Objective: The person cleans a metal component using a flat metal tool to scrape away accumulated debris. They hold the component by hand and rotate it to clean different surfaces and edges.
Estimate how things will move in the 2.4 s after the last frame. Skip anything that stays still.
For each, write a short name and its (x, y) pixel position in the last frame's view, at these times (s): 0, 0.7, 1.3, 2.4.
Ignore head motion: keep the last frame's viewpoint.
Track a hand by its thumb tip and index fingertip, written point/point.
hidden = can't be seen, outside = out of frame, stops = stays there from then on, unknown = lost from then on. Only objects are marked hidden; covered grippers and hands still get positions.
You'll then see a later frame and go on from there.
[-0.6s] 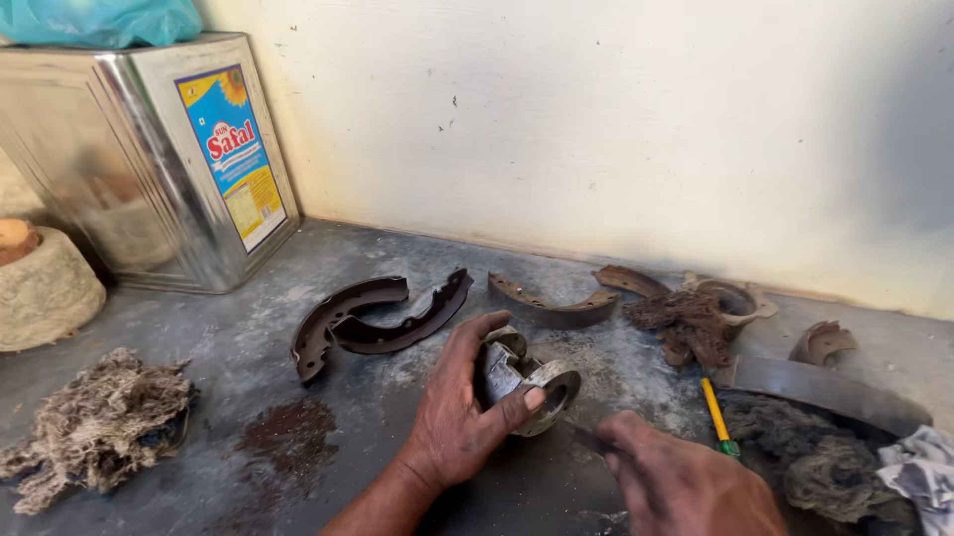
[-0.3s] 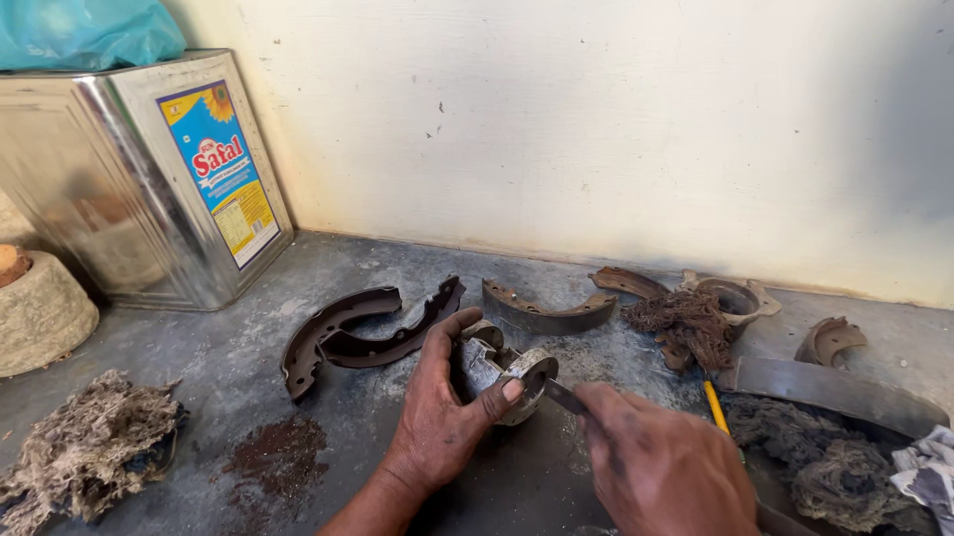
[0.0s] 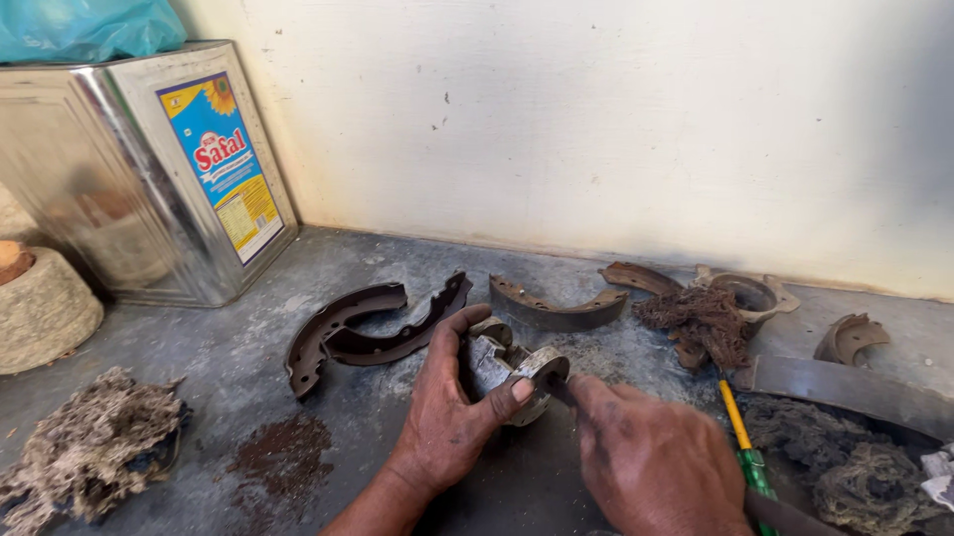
flat metal scraping tool: (578, 402) (579, 408) (573, 412) (557, 422)
right hand: (584, 419)/(577, 393) (571, 424)/(572, 390) (577, 414)/(571, 394) (566, 428)/(560, 419)

